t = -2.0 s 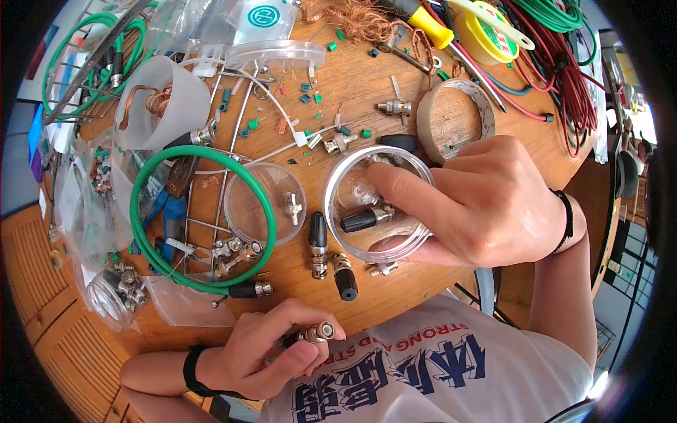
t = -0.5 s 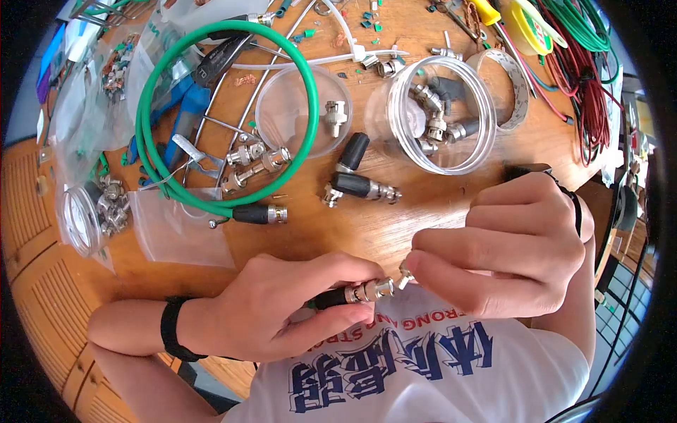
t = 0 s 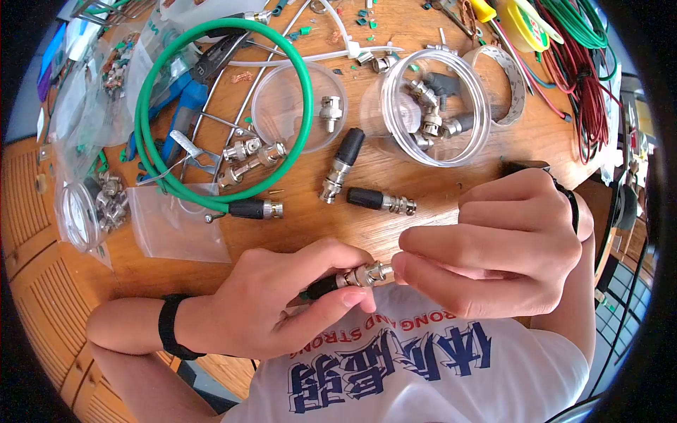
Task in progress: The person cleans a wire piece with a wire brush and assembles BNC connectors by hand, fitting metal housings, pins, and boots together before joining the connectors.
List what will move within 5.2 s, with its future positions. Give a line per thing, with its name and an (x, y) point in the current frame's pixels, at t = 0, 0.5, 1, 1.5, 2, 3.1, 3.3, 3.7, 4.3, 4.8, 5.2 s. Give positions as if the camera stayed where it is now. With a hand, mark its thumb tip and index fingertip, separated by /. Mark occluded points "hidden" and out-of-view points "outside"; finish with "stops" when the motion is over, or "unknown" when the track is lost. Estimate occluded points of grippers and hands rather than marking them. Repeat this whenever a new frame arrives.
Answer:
BNC connector with black boot and green cable stub: (348, 279) (349, 274) (337, 292) (340, 286) (340, 295) (342, 297) (335, 300) (337, 297) (338, 291) (337, 286) (335, 286)
black knob with threaded bolt: (442, 87) (442, 87) (442, 87) (442, 87) (442, 87) (442, 87) (442, 87) (442, 87) (442, 87) (453, 83) (463, 41)
small metal BNC adapter: (389, 271) (387, 266) hidden hidden hidden (439, 184) stops
left hand: (355, 291)/(361, 272) (352, 285)/(360, 266) (347, 305)/(349, 287) (350, 302)/(353, 285) (356, 315)/(352, 283) (359, 317)/(354, 288) (354, 315)/(348, 289) (358, 315)/(355, 286) (356, 304)/(354, 286) (347, 296)/(348, 286) (347, 292)/(349, 286)
right hand: (416, 259)/(420, 261) (409, 257)/(417, 251) (419, 233)/(421, 209) (433, 223)/(441, 198) (446, 202)/(450, 181) (576, 353)/(573, 304) (544, 391)/(545, 348) (550, 373)/(555, 330) (500, 82)/(496, 57) (472, 102)/(461, 69) (502, 63)/(483, 19)

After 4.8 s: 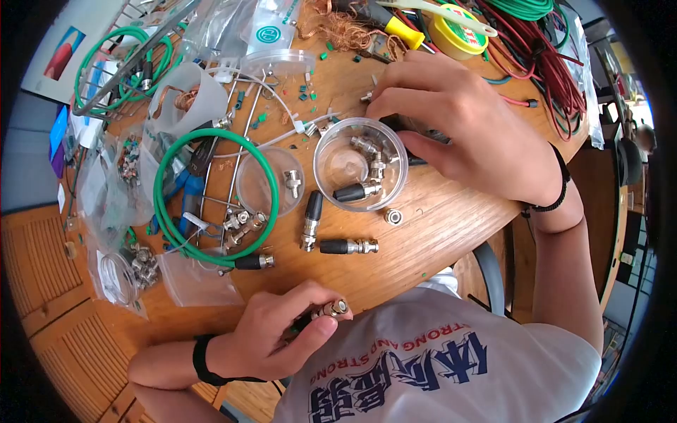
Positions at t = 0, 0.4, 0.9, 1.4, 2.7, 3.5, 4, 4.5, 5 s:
black knob with threaded bolt: (391, 124) (385, 86) (388, 75) (386, 86) (376, 109) (380, 99) (390, 285) (372, 289) (359, 292)
left hand: (329, 318)/(334, 311) (328, 315)/(335, 311) (326, 314)/(336, 311) (321, 311)/(334, 310) (323, 314)/(335, 311) (318, 309)/(334, 312) (328, 312)/(335, 287) (335, 318)/(341, 296) (335, 313)/(338, 293)
right hand: (409, 137)/(383, 116) (421, 94)/(385, 66) (418, 84)/(373, 59) (415, 83)/(378, 43) (402, 111)/(378, 92) (412, 100)/(385, 74) (394, 285)/(370, 275) (388, 290)/(366, 292) (381, 294)/(366, 292)

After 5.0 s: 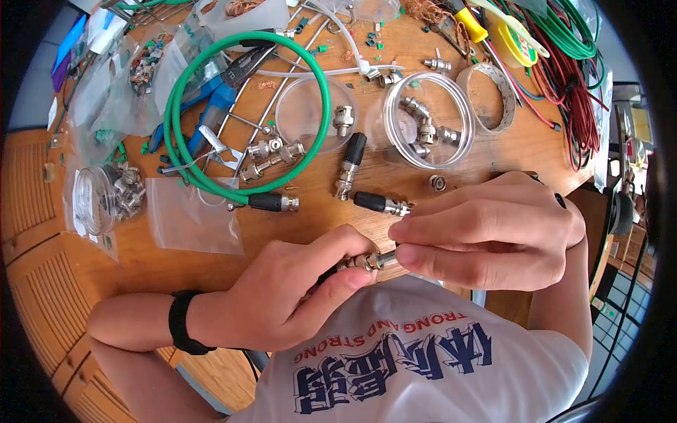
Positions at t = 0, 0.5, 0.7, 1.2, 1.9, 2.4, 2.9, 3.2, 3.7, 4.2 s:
black knob with threaded bolt: (394, 257) (398, 262) (400, 264) (404, 270) (409, 241) (414, 250) (409, 255) (409, 257) (411, 234) (417, 221)
left hand: (366, 276)/(369, 255) (368, 276)/(367, 257) (360, 275)/(362, 261) (363, 283)/(375, 258) (358, 283)/(372, 255) (359, 282)/(377, 233) (359, 281)/(376, 233) (360, 279)/(374, 238) stops
right hand: (426, 259)/(419, 251) (433, 270)/(406, 254) (434, 270)/(403, 250) (426, 262)/(415, 252) (420, 252)/(417, 233) (422, 260)/(417, 236) (421, 256)/(412, 240) (424, 258)/(411, 244) (419, 244)/(415, 221) (426, 226)/(425, 203)

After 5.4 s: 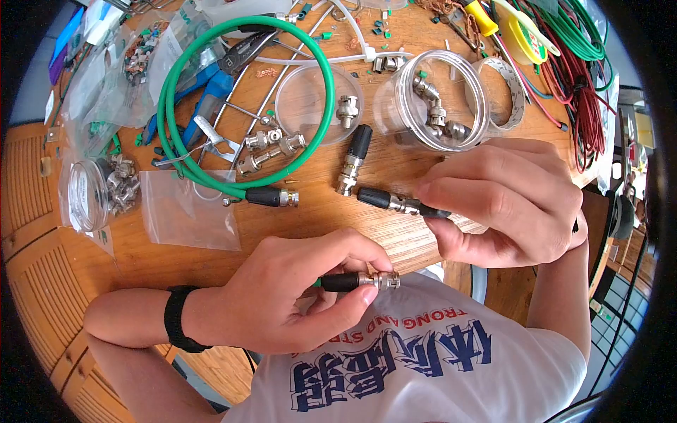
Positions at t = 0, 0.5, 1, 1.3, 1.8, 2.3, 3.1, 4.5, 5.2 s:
BNC connector with black boot and green cable stub: (360, 280) (358, 281) (338, 290) (323, 298) (314, 283) (313, 281) (292, 269) (309, 262) (313, 266)
BNC connector with black boot: (388, 201) (388, 201) (388, 201) (388, 201) (392, 249) (382, 259) (363, 249) stops
black knob with threaded bolt: (433, 210) (441, 214) (476, 206) hidden hidden hidden (443, 253) (429, 229) (431, 239)
left hand: (359, 294)/(373, 268) (358, 294)/(371, 268) (356, 320)/(357, 281) (369, 322)/(355, 292) (364, 287)/(366, 222) (360, 270)/(372, 236) (351, 258)/(358, 236) (355, 257)/(355, 236) (357, 260)/(362, 236)
right hand: (428, 221)/(438, 194) (432, 223)/(443, 196) (433, 231)/(439, 219) (418, 227)/(428, 199) (425, 248)/(429, 228) (436, 281)/(415, 232) (452, 258)/(452, 238) (431, 256)/(427, 211) (435, 263)/(426, 224)

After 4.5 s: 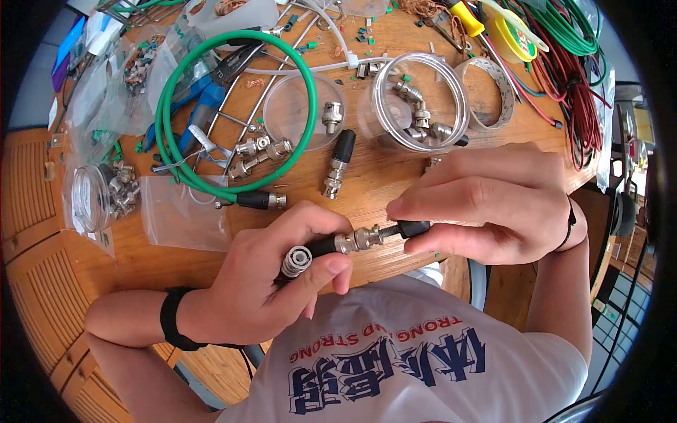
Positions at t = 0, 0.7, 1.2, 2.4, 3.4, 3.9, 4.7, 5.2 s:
BNC connector with black boot and green cable stub: (295, 262) (299, 266) (300, 268) (320, 294) (327, 311) (333, 292) (319, 293) hidden
BNC connector with black boot: (345, 243) (348, 246) (349, 246) (370, 276) (376, 198) stops
black knob with threaded bolt: (408, 228) (411, 238) (402, 234) hidden (468, 208) (474, 213) (408, 313) hidden
left hand: (338, 257)/(340, 238) (340, 260)/(347, 237) (343, 259)/(349, 241) (360, 301)/(374, 260) (353, 305)/(388, 277) (354, 292)/(359, 287) (351, 323)/(329, 305) (345, 300)/(324, 318)
right hand: (413, 255)/(405, 210) (417, 263)/(404, 222) (409, 248)/(398, 221) (413, 266)/(398, 247) (419, 219)/(412, 189) (413, 233)/(413, 193) (379, 332)/(342, 256) (329, 337)/(280, 314)

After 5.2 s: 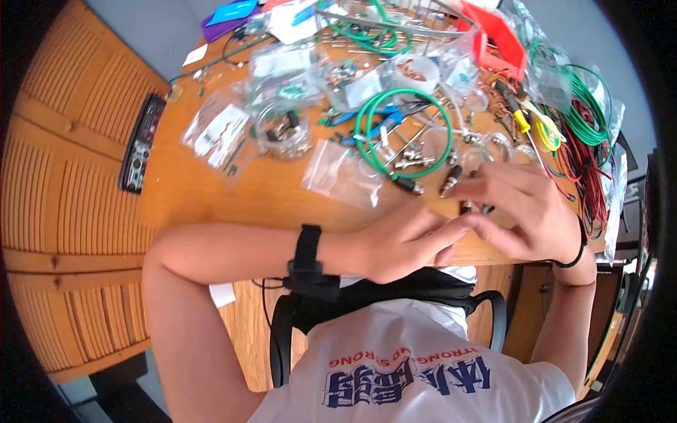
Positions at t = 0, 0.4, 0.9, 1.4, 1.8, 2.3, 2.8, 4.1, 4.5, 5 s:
BNC connector with black boot and green cable stub: hidden hidden hidden hidden hidden (445, 240) (446, 229) (431, 204) (429, 216) (431, 216)
left hand: (466, 227)/(434, 262) (457, 226)/(423, 264) (463, 227)/(429, 265) (466, 223)/(431, 263) (456, 227)/(439, 257) (454, 224)/(435, 259) (447, 213)/(435, 247) (441, 180)/(426, 214) (439, 196)/(418, 229) (437, 197)/(419, 230)
right hand: (475, 217)/(462, 194) (566, 339)/(569, 310) (567, 347)/(565, 320) (582, 330)/(568, 301) (488, 179)/(482, 166) (473, 177)/(472, 161) (470, 164)/(472, 161) (470, 168)/(471, 160) stops

